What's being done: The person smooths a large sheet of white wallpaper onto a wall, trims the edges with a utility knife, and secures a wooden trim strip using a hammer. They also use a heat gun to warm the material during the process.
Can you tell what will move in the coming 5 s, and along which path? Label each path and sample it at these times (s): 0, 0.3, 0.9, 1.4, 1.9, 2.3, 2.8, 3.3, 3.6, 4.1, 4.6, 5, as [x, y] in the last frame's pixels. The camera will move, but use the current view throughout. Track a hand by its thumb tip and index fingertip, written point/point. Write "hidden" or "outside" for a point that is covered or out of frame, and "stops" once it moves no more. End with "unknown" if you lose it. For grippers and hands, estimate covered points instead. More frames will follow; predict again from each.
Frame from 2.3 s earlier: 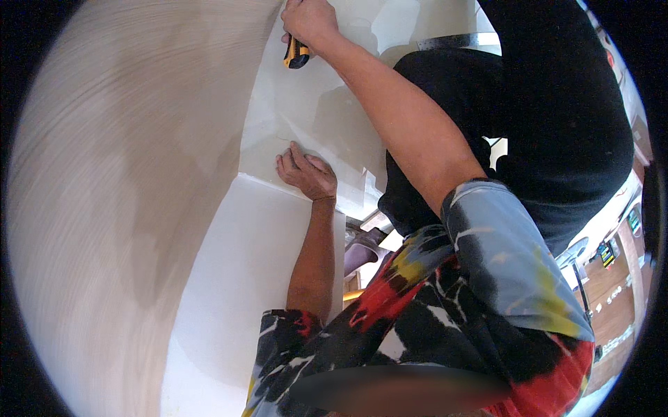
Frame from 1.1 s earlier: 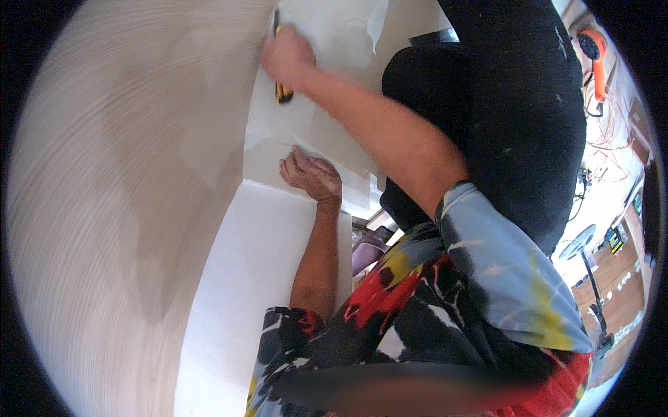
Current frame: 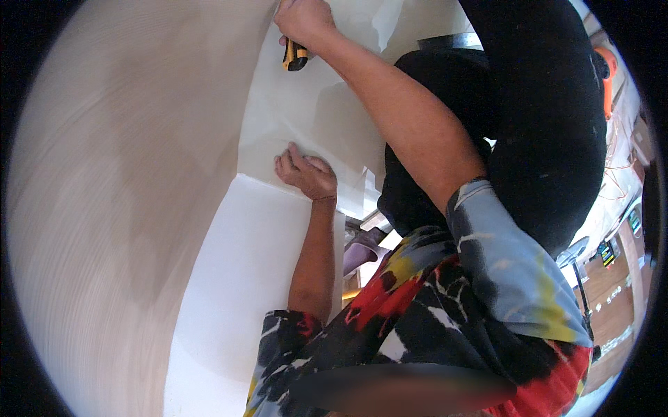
yellow and black utility knife: [296, 46] [292, 43] [311, 44] [303, 43] [292, 62] [309, 39] [303, 41] [300, 64] [418, 47] [602, 157] [559, 184] [559, 184]
orange heat gun: [606, 69] [606, 69] [606, 69] [606, 69] [606, 69] [606, 69] [606, 69] [606, 69] [606, 69] [606, 69] [607, 66] [594, 43]
left hand: [307, 157]/[290, 145] [306, 158]/[291, 145] [306, 156]/[289, 143] [306, 158]/[290, 146] [308, 158]/[292, 145] [306, 156]/[290, 144] [307, 157]/[291, 144] [306, 157]/[290, 143] [302, 153]/[286, 141] [286, 141]/[268, 135] [299, 178]/[303, 166] [291, 217]/[278, 202]
right hand: outside/[288, 11] [278, 12]/[291, 14] [292, 11]/[298, 24] outside/[293, 12] [271, 33]/[287, 39] [292, 14]/[300, 28] [281, 8]/[291, 15] [276, 39]/[290, 48] outside [584, 139]/[583, 128] [599, 85]/[601, 86] [585, 48]/[587, 52]

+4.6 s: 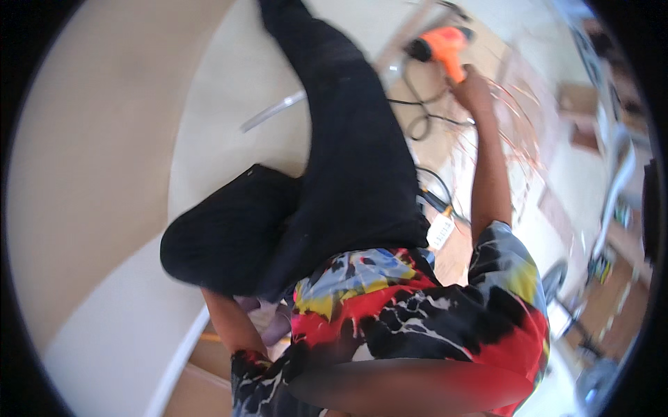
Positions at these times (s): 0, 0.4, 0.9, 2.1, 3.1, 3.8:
orange heat gun: [443, 46] [455, 42] outside [220, 119] [220, 110] [220, 123]
left hand: [202, 231]/[210, 226] [174, 239]/[175, 234] [225, 158]/[219, 146] [214, 135]/[235, 114] [224, 133]/[239, 118] [233, 144]/[241, 130]
right hand: [452, 75]/[465, 76] [451, 56]/[462, 60] outside [244, 94]/[229, 94] [242, 86]/[229, 86] [242, 96]/[228, 97]

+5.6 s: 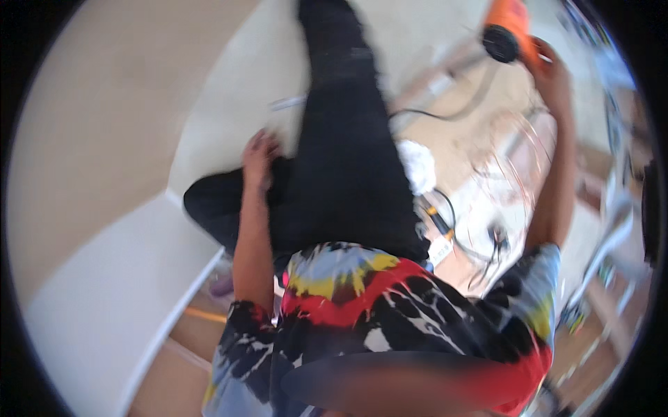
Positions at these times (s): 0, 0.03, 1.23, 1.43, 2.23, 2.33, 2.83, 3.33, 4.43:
orange heat gun: [507, 26] [505, 18] [226, 111] [263, 36] [539, 99] [526, 97] stops
claw hammer with wooden handle: [459, 75] [459, 75] [459, 75] [459, 75] [459, 75] [507, 57] [474, 86] outside [414, 10]
long thin wooden strip: [423, 83] [423, 83] [423, 83] [423, 83] [423, 83] [423, 83] [424, 61] [326, 98] [231, 63]
left hand: [272, 137]/[274, 131] [273, 136]/[273, 130] [287, 129]/[285, 122] [278, 134]/[276, 129] [290, 149]/[287, 140] [305, 142]/[303, 132] [336, 131]/[335, 122] [312, 115]/[308, 109] [247, 76]/[244, 67]
right hand: [524, 60]/[530, 42] [523, 47]/[525, 28] [268, 96]/[250, 87] [300, 29]/[288, 22] [504, 80]/[517, 77] [479, 62]/[492, 61] [488, 73]/[489, 78] [502, 144]/[506, 141] [472, 69]/[462, 45]

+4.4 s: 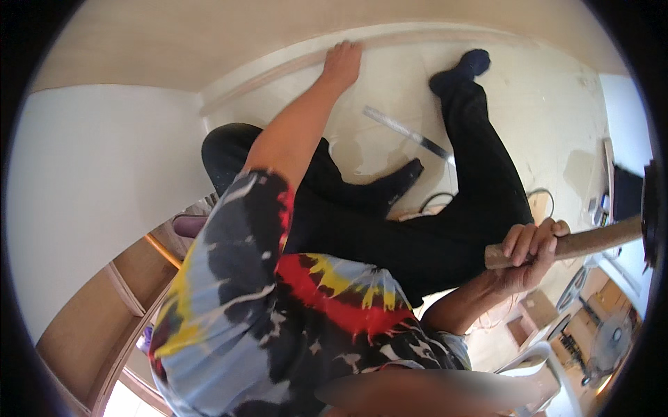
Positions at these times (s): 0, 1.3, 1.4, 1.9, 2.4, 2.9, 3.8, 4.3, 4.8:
claw hammer with wooden handle: [584, 243] [448, 96] [438, 92] [391, 55] [378, 56] [372, 40] [376, 46] [383, 63] [374, 29]
long thin wooden strip: [371, 43] [321, 29] [330, 33] [298, 35] [340, 11] [335, 4] [341, 11] [400, 22] [391, 39]
left hand: [352, 57]/[354, 47] [303, 37]/[300, 33] [309, 35]/[307, 31] [259, 56]/[230, 59] [269, 58]/[233, 65] [267, 59]/[229, 70] [284, 63]/[250, 65] [333, 56]/[309, 42] [335, 89]/[330, 74]
right hand: [552, 241]/[558, 224] [453, 147]/[459, 147] [447, 142]/[451, 142] [432, 113]/[433, 106] [427, 84]/[432, 69] [410, 62]/[412, 46] [408, 77]/[427, 71] [412, 93]/[425, 86] [406, 47]/[412, 35]

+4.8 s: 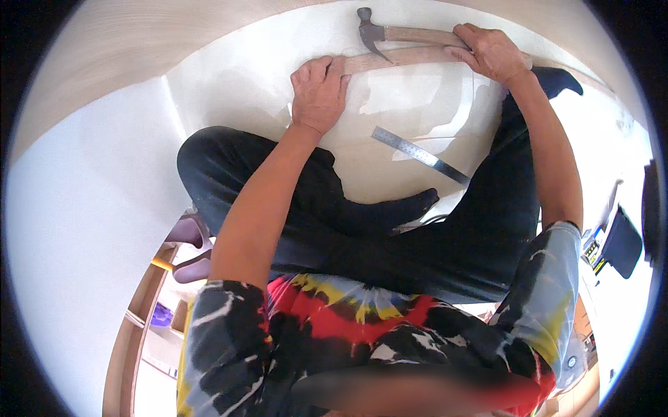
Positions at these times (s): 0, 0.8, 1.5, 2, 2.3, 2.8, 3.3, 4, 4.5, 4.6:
claw hammer with wooden handle: [426, 36] [433, 28] [361, 35] [409, 37] [412, 39] [410, 38] [439, 46] [363, 35] [407, 39] [370, 35]
long thin wooden strip: [444, 54] [464, 85] [457, 82] [443, 80] [444, 81] [443, 80] [457, 87] [441, 81] stops
left hand: [349, 80]/[344, 60] [363, 115]/[360, 93] [359, 110]/[356, 88] [355, 109]/[351, 88] stops
right hand: [450, 47]/[461, 33] [437, 43]/[452, 32] [430, 39]/[448, 29] [436, 47]/[451, 34] [436, 48]/[452, 39] [434, 47]/[451, 38] [450, 48]/[467, 41] [434, 40]/[453, 33] stops

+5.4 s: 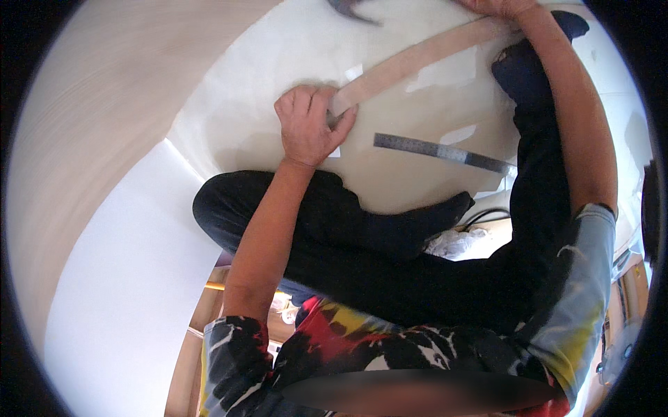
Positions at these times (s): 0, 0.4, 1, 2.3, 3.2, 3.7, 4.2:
yellow and black utility knife: hidden hidden hidden hidden [450, 291] [447, 285] [487, 376]
claw hammer with wooden handle: [353, 10] [357, 11] [318, 29] hidden hidden hidden hidden
long thin wooden strip: [449, 43] [443, 41] [428, 52] [433, 93] stops
left hand: [348, 109]/[331, 90] [349, 111]/[333, 91] [346, 114]/[327, 94] [305, 17]/outside [234, 123]/[226, 105] [178, 138]/[169, 125] [219, 131]/[198, 117]
right hand: outside outside [400, 10]/outside unknown

